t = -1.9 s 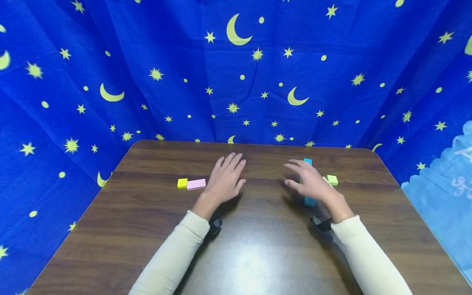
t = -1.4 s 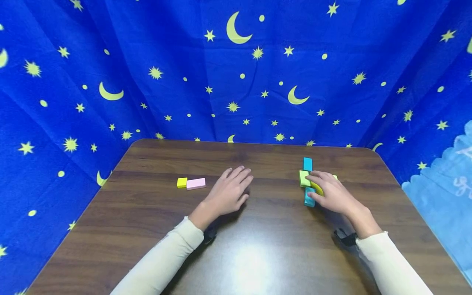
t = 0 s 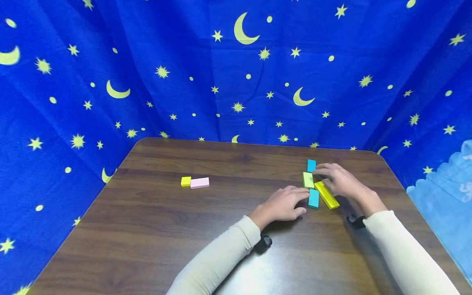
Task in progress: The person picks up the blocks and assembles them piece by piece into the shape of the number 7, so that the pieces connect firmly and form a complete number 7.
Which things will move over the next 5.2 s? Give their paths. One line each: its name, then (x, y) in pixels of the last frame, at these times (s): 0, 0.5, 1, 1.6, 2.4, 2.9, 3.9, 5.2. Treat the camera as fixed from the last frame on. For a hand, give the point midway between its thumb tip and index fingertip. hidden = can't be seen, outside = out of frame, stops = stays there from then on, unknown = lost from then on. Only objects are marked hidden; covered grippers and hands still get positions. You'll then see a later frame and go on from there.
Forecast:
teal rectangular block: (313, 198) (314, 197) (307, 201) (304, 202) (305, 204) (303, 205) (257, 216) (243, 219)
left hand: (307, 203) (312, 210) (305, 210) (303, 206) (306, 206) (303, 207) (258, 218) (242, 220)
right hand: (317, 177) (309, 178) (308, 177) (305, 180) (304, 179) (304, 180) (303, 181) (299, 181)

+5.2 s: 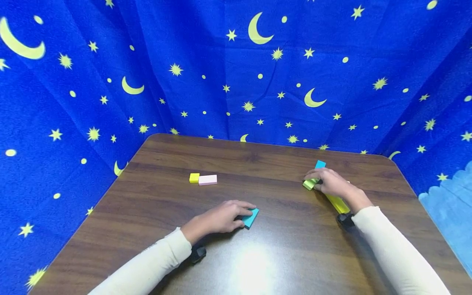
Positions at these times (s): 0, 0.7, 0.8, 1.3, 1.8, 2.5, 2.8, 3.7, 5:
light green rectangular block: (310, 183) (295, 181) (291, 183) (274, 189) (266, 197) (261, 203) stops
right hand: (308, 182) (291, 181) (287, 182) (270, 190) (263, 197) (257, 204) (259, 200) stops

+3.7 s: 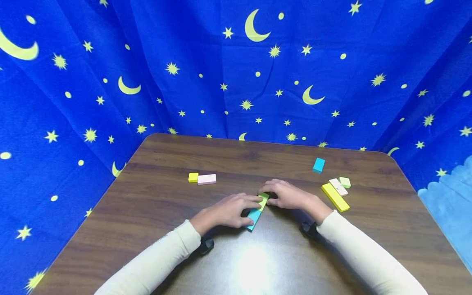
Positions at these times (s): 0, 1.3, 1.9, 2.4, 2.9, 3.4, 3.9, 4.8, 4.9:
teal rectangular block: (319, 165) (319, 165) (319, 165) (319, 165) (319, 165) (320, 166) (318, 167) (311, 163) (308, 163)
right hand: (260, 198) (261, 200) (262, 199) (271, 194) (298, 166) (320, 161) (315, 169) (309, 164) (306, 163)

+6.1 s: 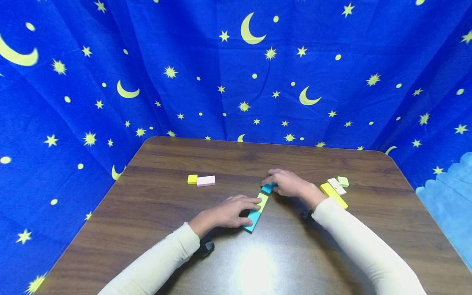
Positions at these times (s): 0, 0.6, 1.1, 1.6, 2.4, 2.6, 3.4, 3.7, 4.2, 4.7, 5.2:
right hand: (266, 187) (264, 186) (265, 189) (264, 190) (265, 191) (265, 191) (266, 192) (265, 191) (286, 181) (326, 183) (330, 185)

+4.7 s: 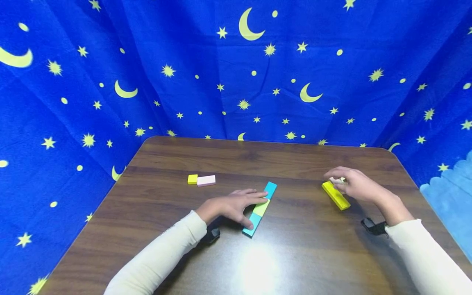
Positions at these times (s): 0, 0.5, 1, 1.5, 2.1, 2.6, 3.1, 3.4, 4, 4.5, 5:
long yellow block: (336, 195) (336, 195) (336, 195) (335, 195) (332, 196) (330, 196) (326, 196) (319, 190) (307, 182) (297, 178) (286, 175)
right hand: (327, 182) (332, 184) (337, 183) (330, 192) (326, 194) (325, 195) (321, 193) (315, 188) (304, 180) (296, 176) (286, 174)

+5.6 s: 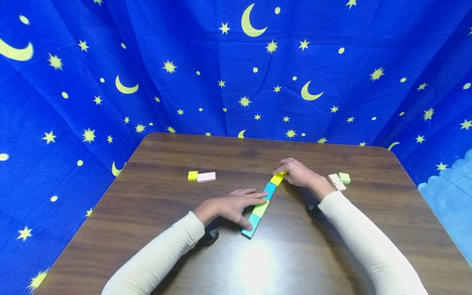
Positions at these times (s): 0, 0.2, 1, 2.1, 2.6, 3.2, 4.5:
small light green square block: (344, 178) (344, 178) (344, 178) (344, 178) (344, 177) (344, 176) (314, 157)
right hand: (278, 174) (277, 175) (276, 173) (343, 175) (340, 178) (340, 176) (311, 157)

